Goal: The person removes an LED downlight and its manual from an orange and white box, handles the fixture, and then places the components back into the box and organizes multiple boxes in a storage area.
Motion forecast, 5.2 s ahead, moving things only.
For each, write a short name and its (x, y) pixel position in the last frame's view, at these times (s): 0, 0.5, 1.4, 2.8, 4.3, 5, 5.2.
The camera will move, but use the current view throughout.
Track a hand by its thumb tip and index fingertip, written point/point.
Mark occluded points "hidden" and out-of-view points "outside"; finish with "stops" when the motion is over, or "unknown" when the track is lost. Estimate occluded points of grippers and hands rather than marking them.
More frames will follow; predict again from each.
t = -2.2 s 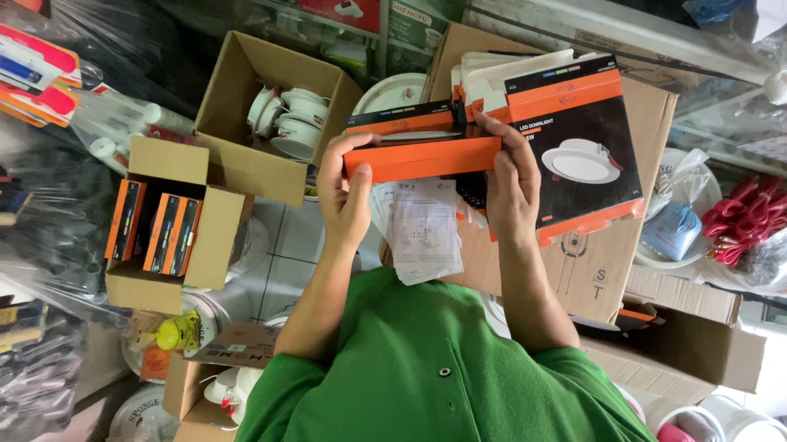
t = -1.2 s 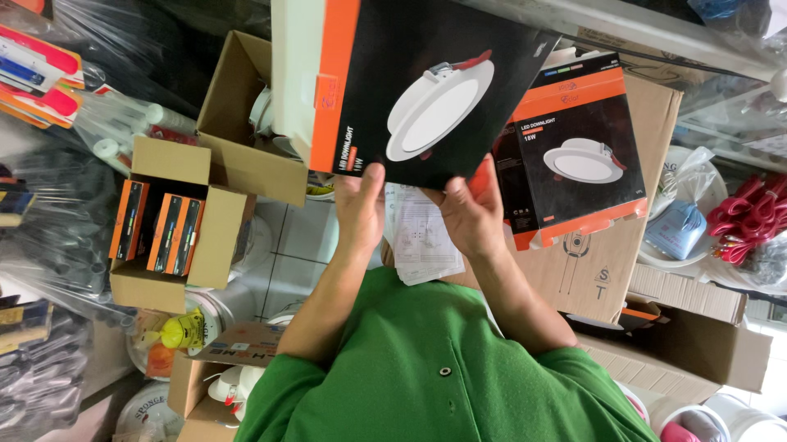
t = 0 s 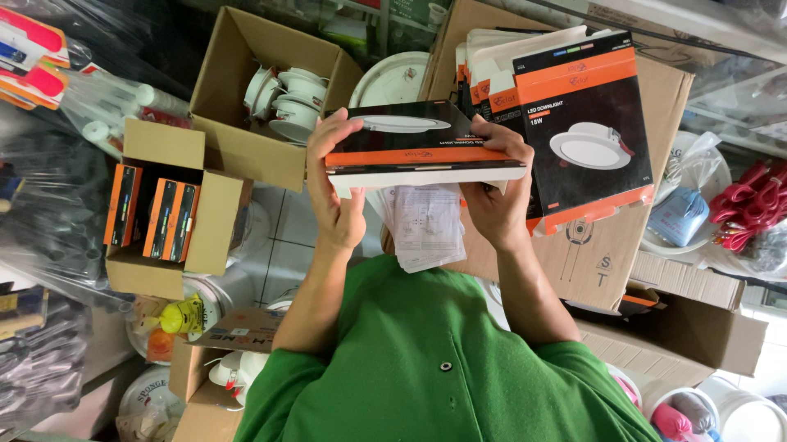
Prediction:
orange and black LED downlight box: (421, 147) (442, 150) (375, 128) (344, 137) (426, 156) (422, 167) (411, 179)
white paper instruction sheet: (428, 223) (428, 223) (428, 223) (424, 214) (459, 182) hidden hidden
left hand: (359, 176)/(348, 126) (380, 196)/(352, 129) (336, 173)/(299, 141) (312, 188)/(269, 157) (389, 200)/(353, 165) (384, 209)/(349, 172) (376, 233)/(322, 200)
right hand: (452, 165)/(489, 146) (467, 160)/(500, 128) (522, 181)/(534, 158) (459, 174)/(457, 170) (531, 160)/(533, 169) (518, 172)/(549, 145) (476, 192)/(520, 127)

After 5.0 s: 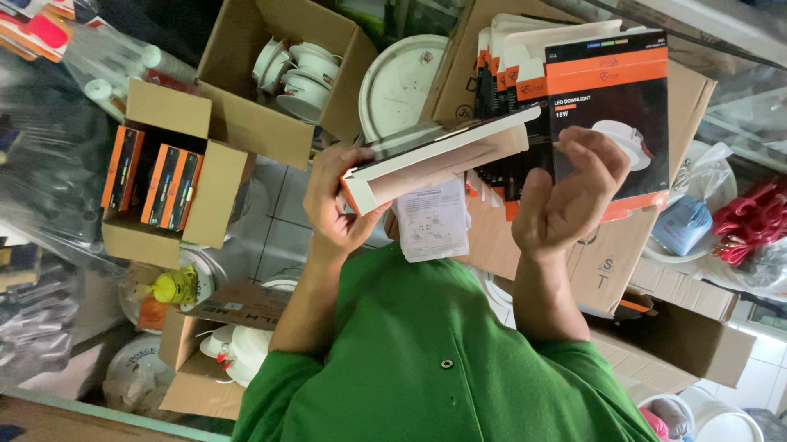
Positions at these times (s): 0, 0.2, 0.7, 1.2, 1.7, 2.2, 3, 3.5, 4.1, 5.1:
orange and black LED downlight box: (437, 153) (424, 165) (340, 160) (228, 120) (128, 54) outside outside outside outside (153, 24)
round white LED downlight with red clips: hidden hidden hidden hidden hidden hidden hidden hidden (173, 9) outside
left hand: (393, 194)/(361, 152) (383, 217)/(332, 179) (308, 216)/(247, 184) (205, 159)/(123, 122) (121, 96)/(63, 78) (108, 44)/(63, 35) (128, 25)/(82, 9) (126, 24)/(78, 9) outside (146, 50)/outside
right hand: (535, 168)/(571, 143) (490, 185)/(542, 122) (400, 183)/(434, 121) (285, 146)/(318, 98) (189, 33)/outside outside (243, 84)/(245, 88) (255, 91)/(259, 95) outside outside

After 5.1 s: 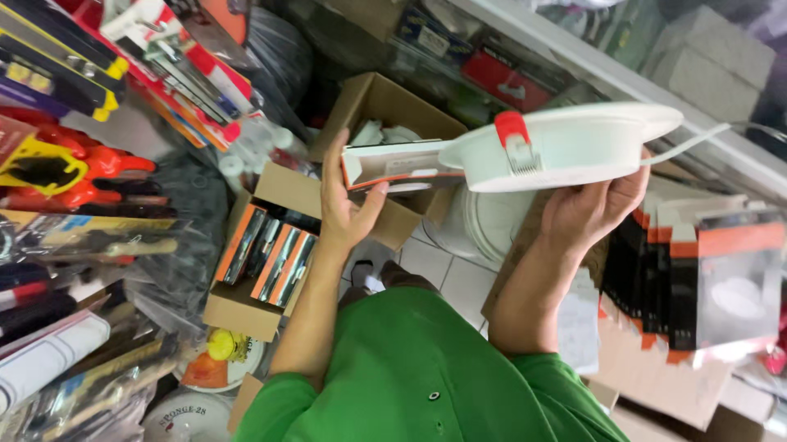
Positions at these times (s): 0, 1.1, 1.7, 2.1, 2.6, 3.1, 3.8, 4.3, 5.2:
orange and black LED downlight box: (400, 167) (652, 340) (630, 346) (608, 338) (615, 331) (620, 335) (642, 330) (662, 313) (648, 291)
round white LED downlight with red clips: (559, 147) (752, 302) (712, 299) (695, 293) (696, 306) (681, 317) (662, 328) (640, 302) (641, 283)
left hand: (382, 184)/(342, 135) (661, 277)/(664, 235) (651, 278)/(644, 243) (626, 269)/(610, 265) (636, 260)/(614, 260) (643, 279)/(632, 269) (649, 279)/(633, 272) (643, 277)/(624, 255) (582, 262)/(576, 214)
right hand: (611, 150)/(612, 139) outside outside/(786, 340) (776, 342)/(769, 332) (784, 347)/(771, 338) (775, 333)/(766, 331) (689, 328)/(697, 318) (652, 343)/(666, 326) (655, 328)/(726, 320)

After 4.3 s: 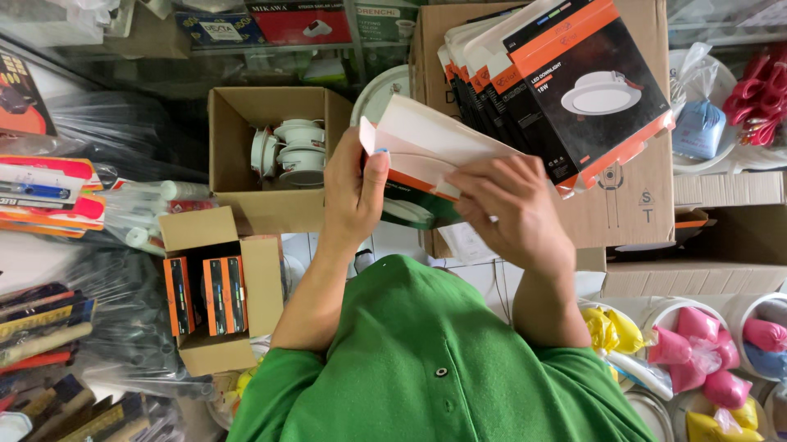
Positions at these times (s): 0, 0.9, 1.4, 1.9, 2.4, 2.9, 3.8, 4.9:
orange and black LED downlight box: (437, 172) (457, 153) (469, 162) (461, 165) (462, 164) (456, 166) (451, 159) (449, 161)
round white LED downlight with red clips: (424, 172) (447, 149) (456, 160) (450, 165) (452, 166) hidden hidden hidden
left hand: (379, 151)/(382, 136) (367, 164)/(355, 120) (390, 173)/(386, 140) (392, 168)/(394, 149) (393, 159)/(393, 149) (389, 165)/(390, 142) (397, 152)/(386, 140) (402, 158)/(395, 136)
right hand: (460, 203)/(454, 180) (496, 182)/(546, 137) (519, 184)/(526, 151) (519, 164)/(519, 160) (539, 166)/(540, 156) (518, 172)/(533, 167) (454, 177)/(465, 160) (460, 169)/(474, 164)

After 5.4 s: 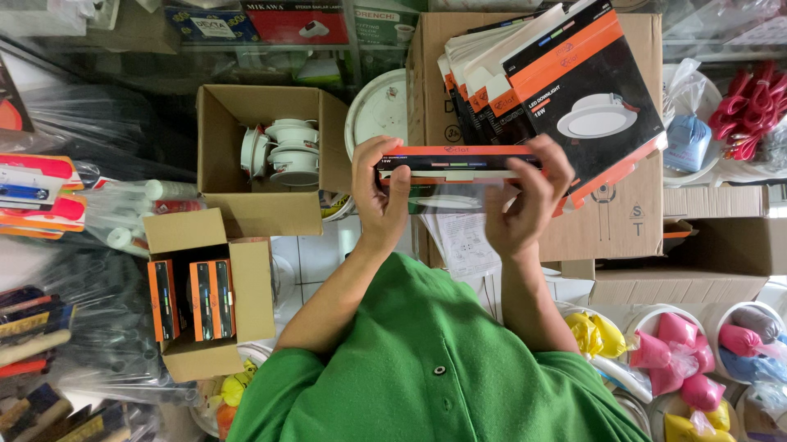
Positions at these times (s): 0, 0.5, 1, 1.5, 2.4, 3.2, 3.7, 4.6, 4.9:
orange and black LED downlight box: (455, 168) (458, 171) (459, 172) (458, 172) (460, 176) (463, 177) (465, 176) (463, 178) (470, 178)
left hand: (404, 166)/(394, 142) (407, 170)/(402, 151) (403, 172)/(404, 159) (404, 175)/(408, 161) (408, 182)/(413, 169) (411, 184)/(422, 176) (429, 192)/(428, 175) (436, 202)/(441, 185) (451, 199)/(455, 185)
right hand: (493, 176)/(514, 162) (524, 174)/(523, 170) (470, 189)/(476, 186) (455, 192)/(468, 189) (460, 195)/(470, 195) (459, 194)/(470, 198) (461, 197)/(474, 198) (503, 183)/(513, 178) (522, 180)/(528, 172)

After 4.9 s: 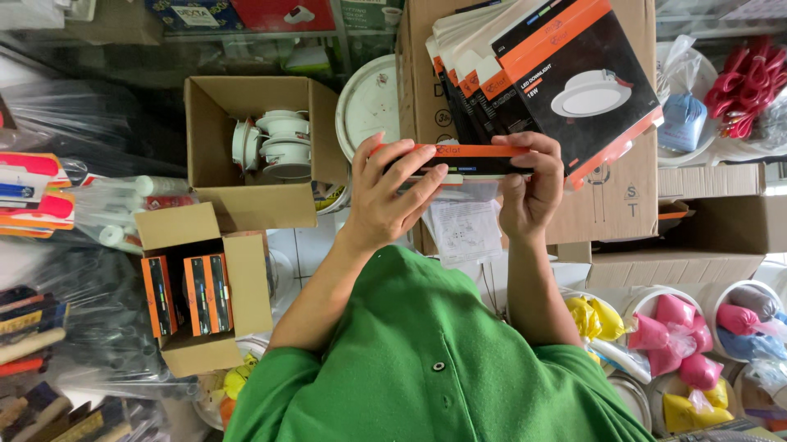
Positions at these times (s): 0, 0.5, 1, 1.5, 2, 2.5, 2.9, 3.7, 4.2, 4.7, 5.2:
orange and black LED downlight box: (457, 162) (458, 163) (455, 163) (455, 162) (451, 164) (449, 167) (461, 170) (426, 198) (295, 236) (168, 303) (129, 290)
left hand: (440, 185)/(442, 169) (444, 186)/(445, 172) (444, 186)/(444, 174) (442, 182)/(442, 172) (458, 192)/(447, 148) (444, 181)/(449, 152) (443, 193)/(398, 136) (404, 229)/(348, 185) (327, 274)/(247, 282) (214, 333)/(132, 368) (165, 302)/(116, 337)
right hand: (511, 163)/(517, 154) (514, 171)/(507, 164) (483, 175)/(498, 168) (489, 179)/(503, 173) (480, 180)/(495, 175) (497, 179)/(501, 170) (526, 190)/(511, 167) (471, 210)/(518, 131) (352, 228)/(356, 152) (207, 284)/(185, 236) (128, 275)/(94, 245)

